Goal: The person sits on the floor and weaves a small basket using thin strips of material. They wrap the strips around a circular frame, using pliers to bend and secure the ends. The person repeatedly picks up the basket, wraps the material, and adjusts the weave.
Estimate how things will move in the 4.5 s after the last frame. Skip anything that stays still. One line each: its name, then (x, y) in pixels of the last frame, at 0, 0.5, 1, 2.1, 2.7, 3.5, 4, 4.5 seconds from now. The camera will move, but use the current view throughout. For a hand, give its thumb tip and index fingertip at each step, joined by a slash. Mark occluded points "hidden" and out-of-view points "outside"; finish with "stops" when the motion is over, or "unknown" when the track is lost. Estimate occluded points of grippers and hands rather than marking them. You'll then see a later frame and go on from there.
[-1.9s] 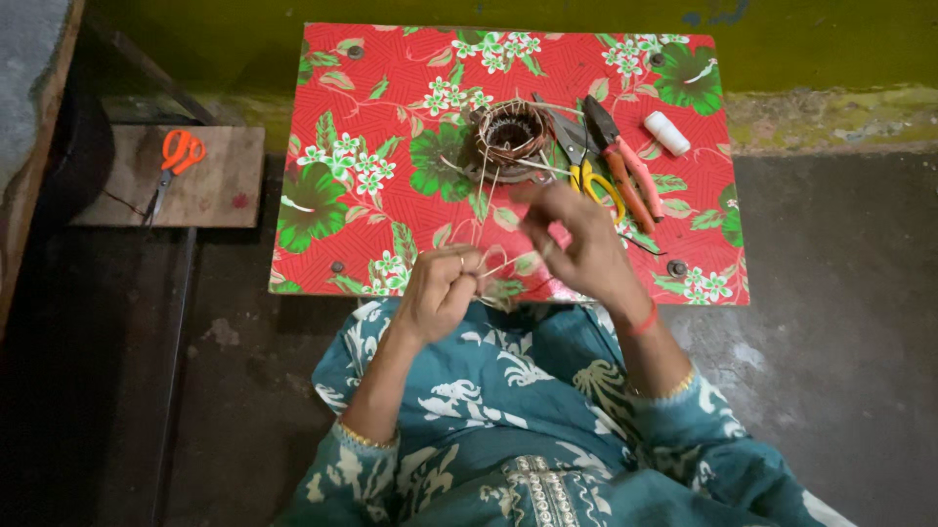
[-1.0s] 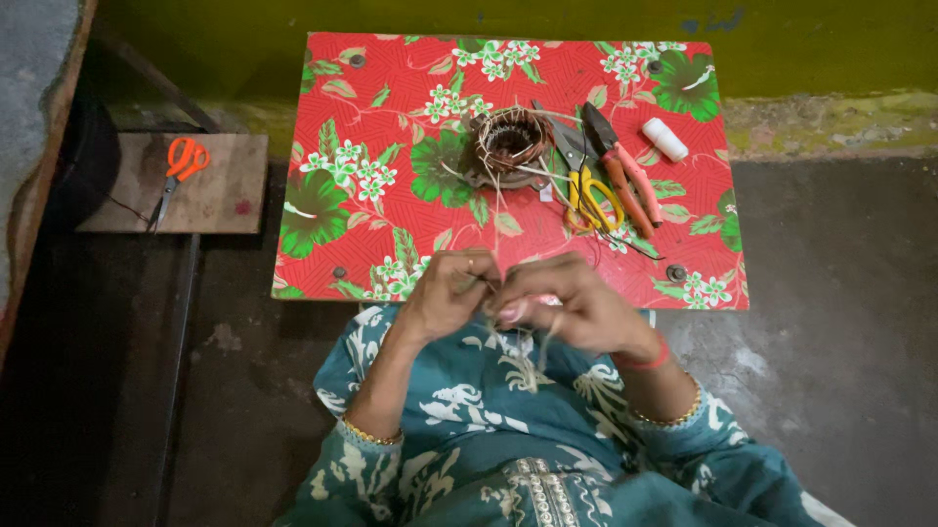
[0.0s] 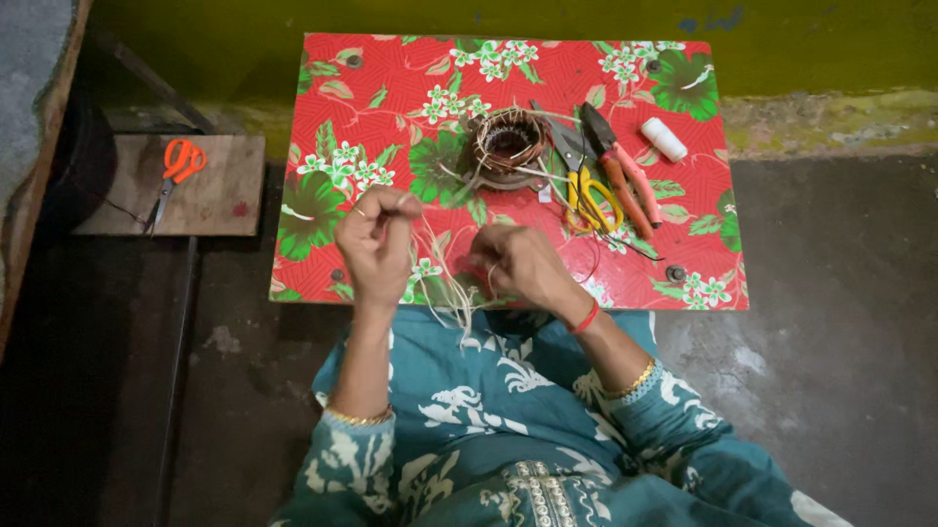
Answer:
long thin beige weaving strip: (447, 281) (464, 271) (459, 255) (493, 257) (494, 247) (497, 208) (502, 189) (495, 187)
left hand: (405, 208)/(412, 206) (443, 169)/(439, 146) (464, 146)/(470, 147) (457, 173)/(456, 184) (461, 171)/(455, 178) (462, 172)/(458, 180) (462, 173)/(456, 179) (450, 176)/(441, 168)
right hand: (477, 262)/(482, 254) (524, 237)/(523, 213) (516, 229)/(527, 208) (501, 200)/(512, 204) (509, 191)/(521, 186) (510, 185)/(514, 167) (528, 154)/(531, 153) (523, 169)/(529, 166)

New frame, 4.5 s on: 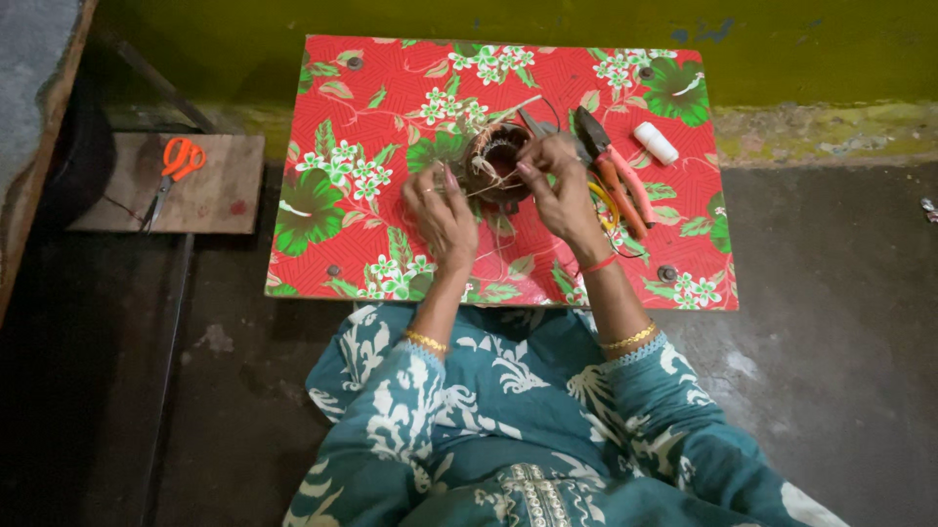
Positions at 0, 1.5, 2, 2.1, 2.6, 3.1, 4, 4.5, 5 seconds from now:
long thin beige weaving strip: (492, 186) (509, 209) (501, 198) (500, 200) (526, 172) (546, 164) (548, 166) (713, 148) (501, 235)
left hand: (448, 175)/(438, 167) (508, 212)/(531, 213) (464, 191)/(473, 195) (481, 198)/(493, 203) (470, 175)/(493, 159) (498, 204)/(488, 188) (365, 213)/(343, 200) (510, 251)/(502, 251) (569, 348)/(568, 337)
right hand: (520, 169)/(526, 166) (580, 199)/(564, 220) (599, 180)/(597, 122) (518, 238)/(521, 169) (614, 122)/(583, 148) (633, 126)/(592, 122) (713, 127)/(675, 99) (840, 134)/(805, 94) (495, 242)/(495, 232)

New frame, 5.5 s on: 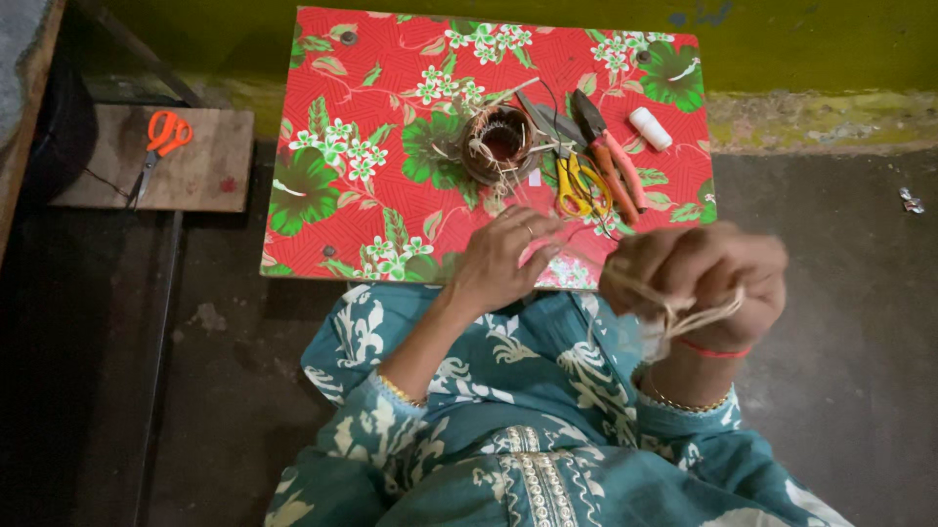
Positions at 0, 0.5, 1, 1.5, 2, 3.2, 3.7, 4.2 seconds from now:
long thin beige weaving strip: (645, 293) (737, 235) (771, 231) (539, 240) (607, 294) (497, 236) (502, 211) (501, 164)
left hand: (560, 247)/(561, 222) (512, 206)/(503, 181) (518, 192)/(515, 181) (574, 284)/(576, 276) (529, 263)/(525, 194) (479, 216)/(483, 213) (492, 184)/(489, 183) (458, 194)/(464, 192)
right hand: (738, 274)/(680, 298) (844, 282)/(858, 271) (876, 286)/(885, 224) (509, 219)/(506, 198) (612, 299)/(599, 283) (503, 243)/(498, 232) (513, 222)/(514, 218) (558, 121)/(556, 113)

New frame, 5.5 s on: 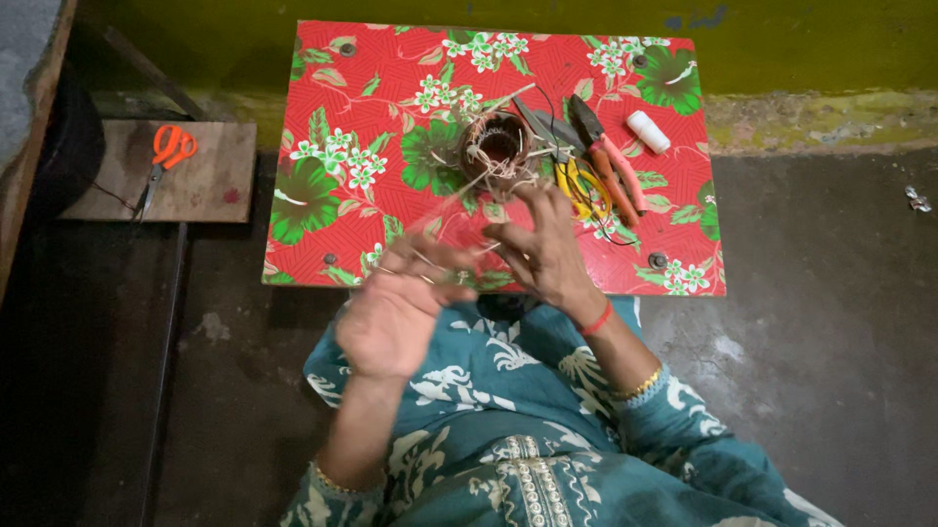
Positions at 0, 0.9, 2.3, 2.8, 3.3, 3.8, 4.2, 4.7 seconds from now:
long thin beige weaving strip: (454, 234) (459, 289) (440, 198) (522, 165) (515, 166) (487, 225) (470, 219) (490, 226)
left hand: (369, 279)/(430, 241) (450, 251)/(458, 214) (308, 247)/(301, 227) (499, 206)/(463, 172) (471, 208)/(472, 205) (489, 260)/(485, 264) (446, 242)/(447, 253) (492, 229)/(482, 228)
right hand: (494, 249)/(488, 230) (461, 364)/(458, 339) (589, 151)/(590, 142) (598, 139)/(597, 136) (602, 74)/(602, 73) (520, 197)/(517, 166) (501, 206)/(500, 198) (463, 313)/(462, 300)

